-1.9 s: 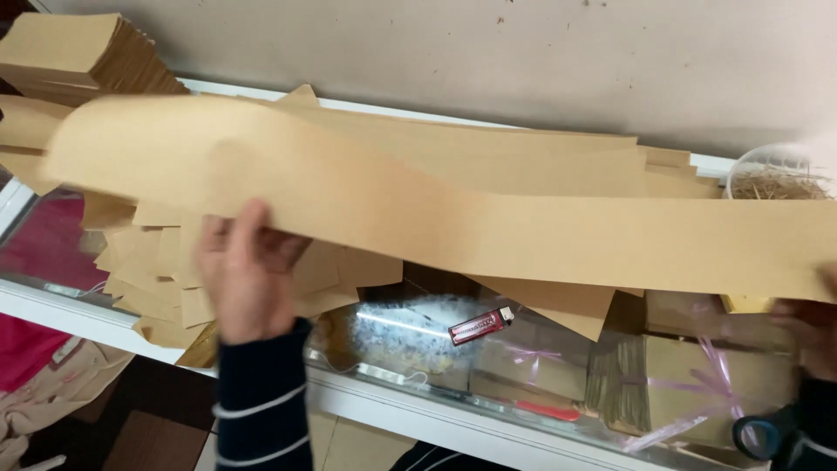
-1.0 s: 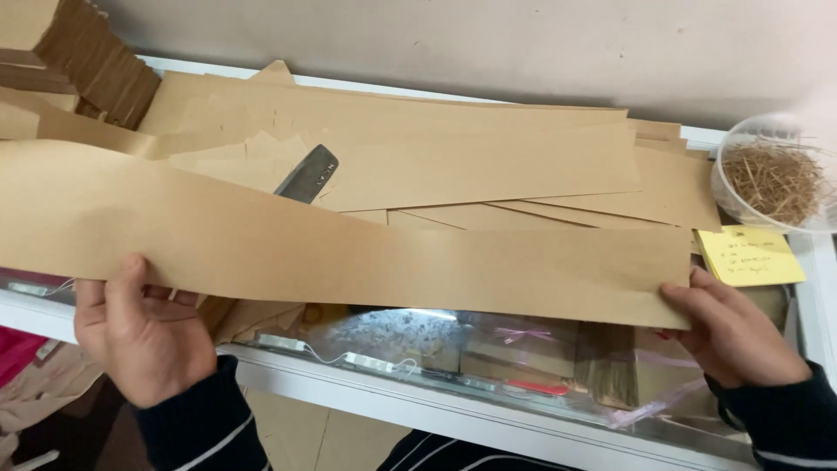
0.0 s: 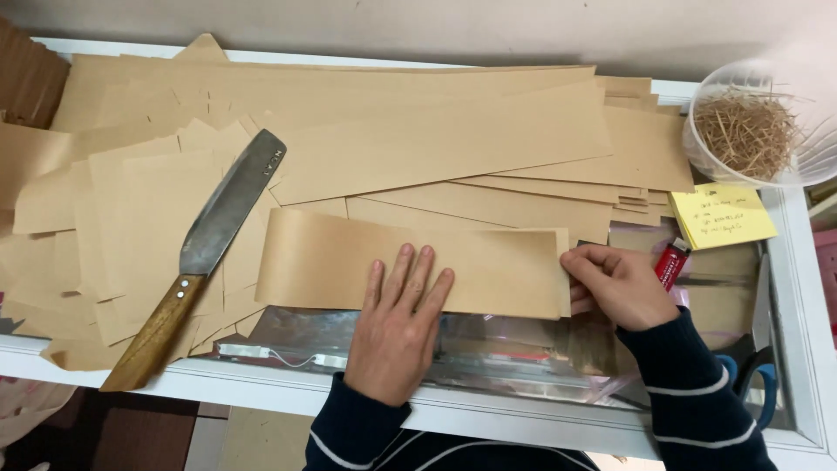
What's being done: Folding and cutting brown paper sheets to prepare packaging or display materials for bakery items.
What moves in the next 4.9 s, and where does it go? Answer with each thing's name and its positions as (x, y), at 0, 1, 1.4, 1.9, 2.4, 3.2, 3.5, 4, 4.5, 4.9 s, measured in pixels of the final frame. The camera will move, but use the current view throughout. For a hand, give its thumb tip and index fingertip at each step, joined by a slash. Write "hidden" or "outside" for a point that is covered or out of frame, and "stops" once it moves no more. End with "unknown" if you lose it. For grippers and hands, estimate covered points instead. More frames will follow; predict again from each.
left hand: (433, 310)/(451, 271) (469, 309)/(469, 271) stops
right hand: (566, 258)/(561, 268) (560, 264)/(573, 281) (562, 264)/(571, 282) (565, 251)/(568, 264) (566, 243)/(562, 254) stops

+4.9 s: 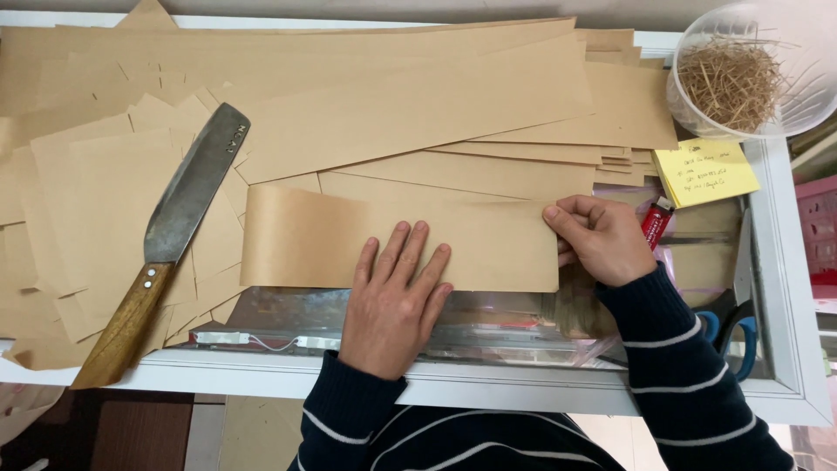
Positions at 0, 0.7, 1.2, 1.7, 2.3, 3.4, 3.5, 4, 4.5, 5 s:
long brown paper strip: (400, 241) (502, 257) (537, 253) (548, 250) (524, 260) (544, 251) (545, 251) (523, 244) (519, 239) (526, 251)
left hand: (451, 287)/(448, 248) (446, 296)/(435, 248) (428, 299)/(417, 245) (399, 297)/(388, 243) (400, 301)/(387, 246) (363, 283)/(347, 241) (386, 274)/(377, 236) (643, 234)/(647, 181) (692, 213)/(647, 228) (671, 217)/(650, 213)
right hand: (546, 212)/(542, 220) (648, 211)/(641, 219) (686, 207)/(681, 217) (700, 202)/(694, 209) (684, 177)/(715, 165) (395, 277)/(394, 246) (394, 275)/(393, 248) (378, 269)/(395, 250) (383, 265)/(400, 259) (391, 268)/(405, 257)

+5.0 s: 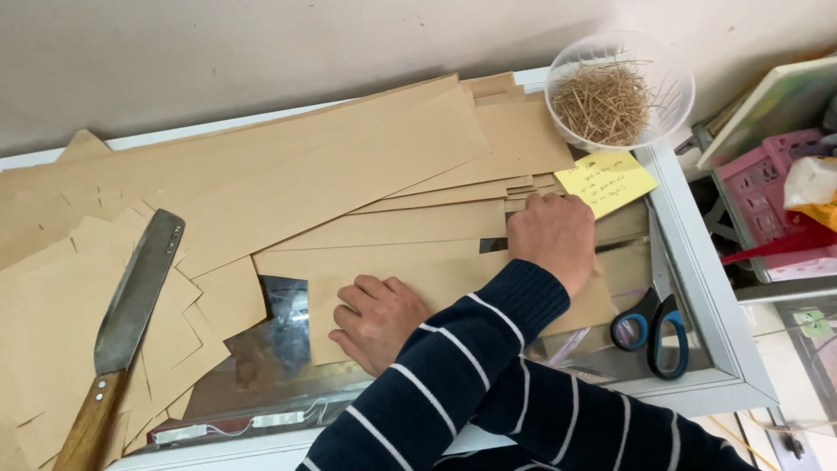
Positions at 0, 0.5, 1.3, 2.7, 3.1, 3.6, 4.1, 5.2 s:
long brown paper strip: (458, 290) (473, 301) (460, 302) (453, 303) (454, 299) (449, 302) (451, 303) (463, 298)
red lighter: hidden (559, 160) (273, 331) (279, 328) (280, 356) (282, 370) (278, 339) (271, 378)
left hand: (580, 232)/(563, 231) (564, 182)/(571, 145) (288, 333)/(288, 307) (288, 335)/(290, 316) (285, 364)/(291, 342) (288, 381)/(289, 357) (286, 347)/(289, 329) (293, 355)/(266, 318)
right hand: (331, 335)/(345, 320) (337, 344)/(347, 326) (334, 345)/(333, 317) (332, 341)/(336, 318) (333, 340)/(339, 320) (328, 339)/(337, 325) (328, 343)/(336, 326) (365, 298)/(377, 262)

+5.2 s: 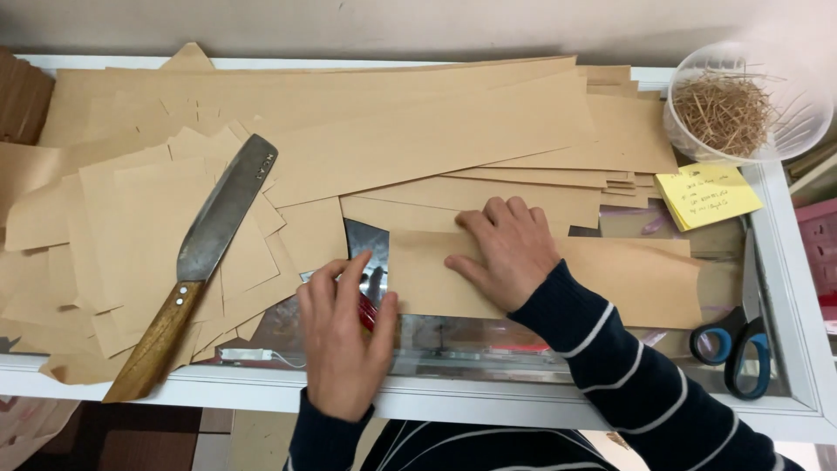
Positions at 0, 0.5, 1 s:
long brown paper strip: (549, 277) (477, 306) (517, 332)
red lighter: (366, 311) (368, 333) (368, 333)
left hand: (388, 295)/(366, 254) (356, 279)/(367, 283) (367, 273)/(373, 291)
right hand: (448, 259)/(464, 226) (433, 257)/(448, 236) (455, 277)/(468, 284)

